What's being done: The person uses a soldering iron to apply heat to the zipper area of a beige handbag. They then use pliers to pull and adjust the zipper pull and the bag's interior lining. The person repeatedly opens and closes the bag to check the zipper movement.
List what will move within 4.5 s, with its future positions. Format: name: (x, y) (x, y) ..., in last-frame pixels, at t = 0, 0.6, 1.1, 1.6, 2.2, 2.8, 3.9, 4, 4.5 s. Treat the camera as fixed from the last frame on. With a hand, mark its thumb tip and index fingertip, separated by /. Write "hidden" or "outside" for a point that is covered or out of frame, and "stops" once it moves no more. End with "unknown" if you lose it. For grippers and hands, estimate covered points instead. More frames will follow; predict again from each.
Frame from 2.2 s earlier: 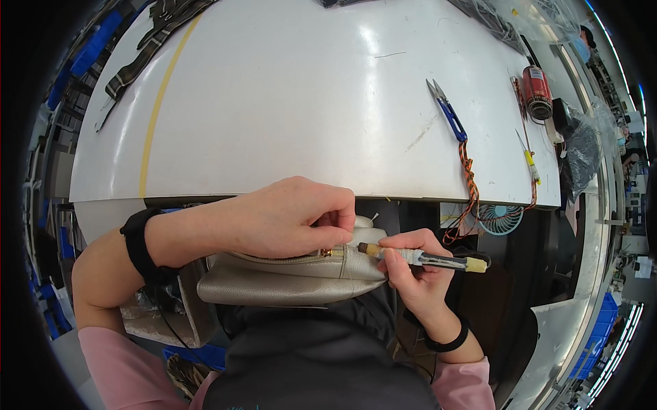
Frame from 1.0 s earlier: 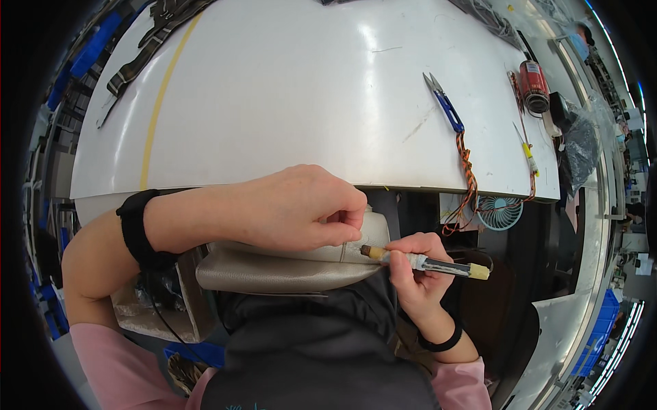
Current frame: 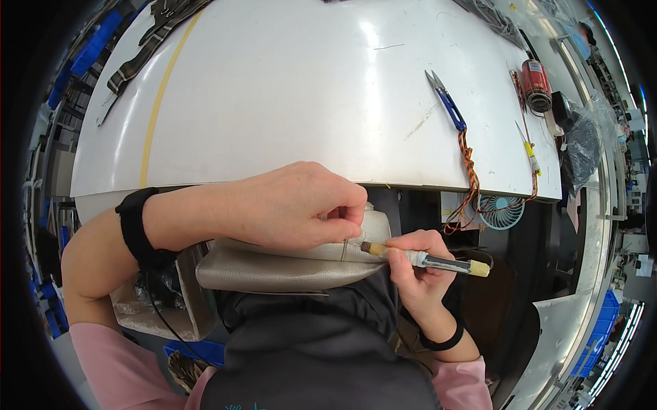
beige handbag: (296, 252) (294, 249) (295, 250) (295, 250) (296, 245) (293, 242) (283, 267) (284, 263) (277, 252)
taped soldering pen: (423, 259) (439, 265) (425, 260) (423, 260) (447, 253) (445, 240) (419, 258) (421, 246) (427, 231)
left hand: (351, 234)/(341, 229) (356, 219)/(343, 221) (357, 226)/(340, 224) (357, 226)/(341, 224) (334, 191)/(340, 172) (305, 238)/(293, 215) (273, 292)/(295, 270) (283, 262)/(312, 239) (242, 214)/(237, 205)
right hand: (388, 250)/(396, 244) (411, 255)/(409, 252) (387, 252)/(396, 246) (384, 251)/(394, 246) (428, 241)/(427, 240) (431, 230)/(422, 229) (414, 259)/(397, 246) (419, 243)/(398, 236) (430, 223)/(407, 221)

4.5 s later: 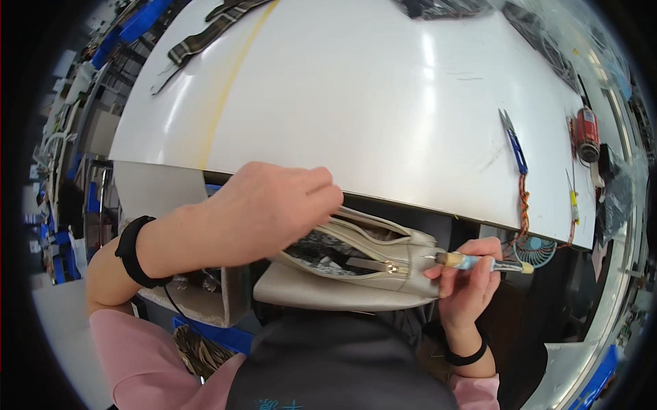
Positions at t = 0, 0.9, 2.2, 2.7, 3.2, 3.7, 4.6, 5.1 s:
beige handbag: (347, 261) (331, 265) (352, 253) (353, 246) (355, 246) (343, 245) (361, 259) (360, 273)
taped soldering pen: (483, 263) (541, 303) (591, 176) (585, 166) (586, 177) stops
blue thread snips: (514, 142) (514, 142) (514, 142) (514, 142) (514, 142) (514, 142) (514, 161) (429, 255)
left hand: (317, 218)/(316, 209) (322, 282)/(314, 267) (304, 246)/(316, 233) (310, 246)/(318, 234) (293, 244)/(305, 230) (281, 256)/(294, 227) (307, 233)/(317, 225) (309, 235)/(326, 233)
right hand: (488, 258)/(466, 252) (561, 294)/(548, 251) (591, 178)/(585, 173) (584, 158)/(576, 156) (577, 150)/(572, 147) (524, 153)/(535, 147) (509, 178)/(513, 169) (395, 265)/(413, 244)

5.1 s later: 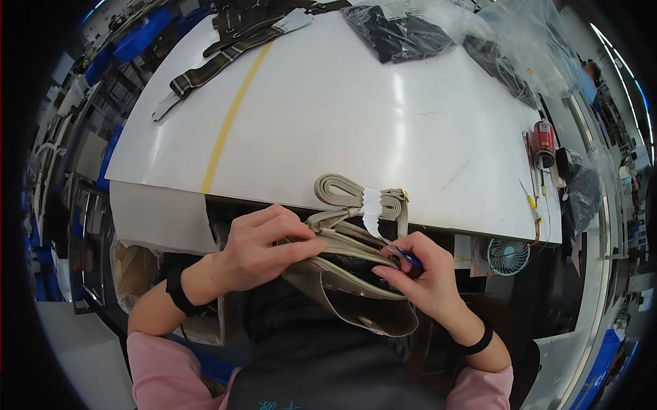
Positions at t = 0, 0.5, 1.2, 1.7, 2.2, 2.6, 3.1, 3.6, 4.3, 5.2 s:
beige handbag: (347, 277) (367, 270) (370, 295) (375, 297) (376, 288) (372, 280) (369, 272) (370, 271) (368, 263) (360, 262)
blue thread snips: (403, 255) (420, 249) (433, 308) (436, 302) (425, 289) (426, 257) (432, 262) (436, 229) (443, 205) (411, 226)
left hand: (301, 248)/(317, 242) (324, 239)/(330, 233) (384, 302)/(392, 290) (394, 295)/(394, 288) (387, 277)/(392, 268) (395, 252)/(397, 249) (391, 242)/(394, 241) (382, 234)/(392, 234) (375, 221)/(383, 223) (366, 224)/(373, 228)
right hand: (376, 269)/(389, 250) (399, 258)/(410, 253) (415, 307)/(426, 291) (428, 309)/(437, 295) (412, 292)/(415, 286) (403, 263)/(407, 262) (408, 263)/(418, 268) (409, 240)/(407, 240) (427, 214)/(434, 206) (407, 236)/(414, 220)

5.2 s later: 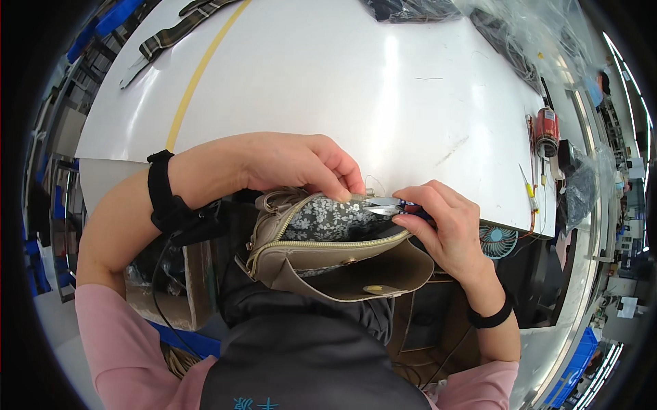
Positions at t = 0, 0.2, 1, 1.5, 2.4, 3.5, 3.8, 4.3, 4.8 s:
beige handbag: (339, 246) (337, 245) (335, 249) (327, 246) (317, 244) (338, 274) (359, 283) stops
blue thread snips: (400, 207) (395, 207) (441, 168) (402, 180) (352, 199) (414, 294) (424, 288) (429, 298) (430, 305)
left hand: (347, 203)/(355, 206) (348, 202)/(357, 207) (335, 213)/(344, 195) (283, 211)/(295, 195) (300, 200)/(304, 179) (338, 330)/(362, 321) (370, 313)/(380, 301) (381, 319)/(391, 292) (396, 287)/(393, 282)
right hand: (395, 218)/(404, 200) (393, 217)/(402, 200) (410, 175)/(418, 178) (389, 190)/(402, 165) (353, 208)/(353, 186) (400, 292)/(407, 269) (402, 295)/(404, 285) (412, 302)/(412, 293) (425, 312)/(433, 302)

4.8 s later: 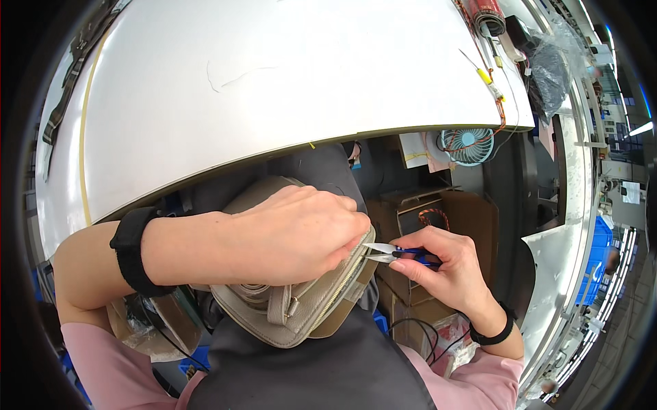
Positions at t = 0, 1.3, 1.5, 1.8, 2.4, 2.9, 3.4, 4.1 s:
beige handbag: (293, 264) (282, 274) (273, 275) (275, 275) stops
blue thread snips: (398, 253) (370, 287) (352, 293) (371, 291) (367, 296) (402, 279) (363, 290) (377, 286)
left hand: (340, 249)/(335, 243) (299, 220)/(295, 218) (285, 231)/(285, 227) (305, 282)/(308, 279) (310, 300)/(310, 294) (307, 297)/(301, 293) (302, 294)/(306, 289) (311, 303)/(304, 295)
right hand: (394, 264)/(401, 247) (358, 298)/(350, 273) (346, 294)/(335, 283) (347, 294)/(344, 281) (353, 291)/(340, 290) (373, 295)/(382, 266) (350, 289)/(334, 282) (368, 305)/(375, 279)

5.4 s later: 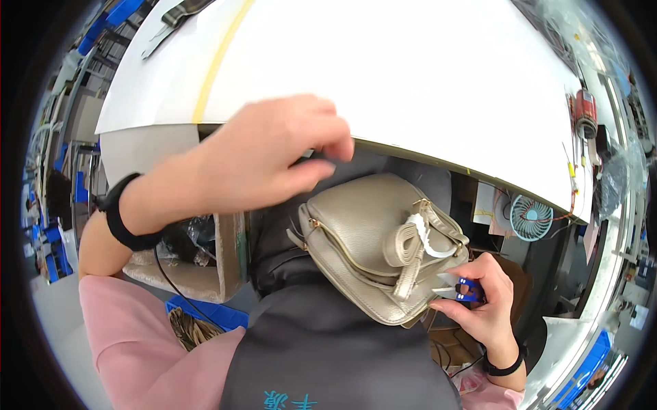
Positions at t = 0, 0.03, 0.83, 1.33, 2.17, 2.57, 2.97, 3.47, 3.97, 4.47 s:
beige handbag: (380, 246) (379, 246) (382, 247) (407, 242) (419, 237) (416, 235) (417, 228) (416, 224) (414, 227) (412, 230)
blue thread snips: (459, 290) (456, 289) (447, 315) (519, 251) (518, 266) (481, 247) (456, 249) (461, 234) (438, 237) (455, 233)
left hand: (314, 167)/(334, 153) (307, 181)/(324, 167) (304, 244)/(337, 187) (331, 264)/(363, 191) (361, 257)/(401, 183) (356, 260)/(388, 243) (368, 239)/(388, 213) (376, 216)/(379, 208) (382, 220)/(381, 213) (374, 190)/(382, 177)
right hand: (424, 311)/(453, 277) (423, 309)/(451, 277) (438, 296)/(437, 285) (498, 244)/(491, 243) (500, 254)/(514, 237) (459, 248)/(475, 225) (434, 256)/(445, 228) (441, 251)/(459, 225) (435, 250)/(443, 223) (446, 235)/(456, 217)

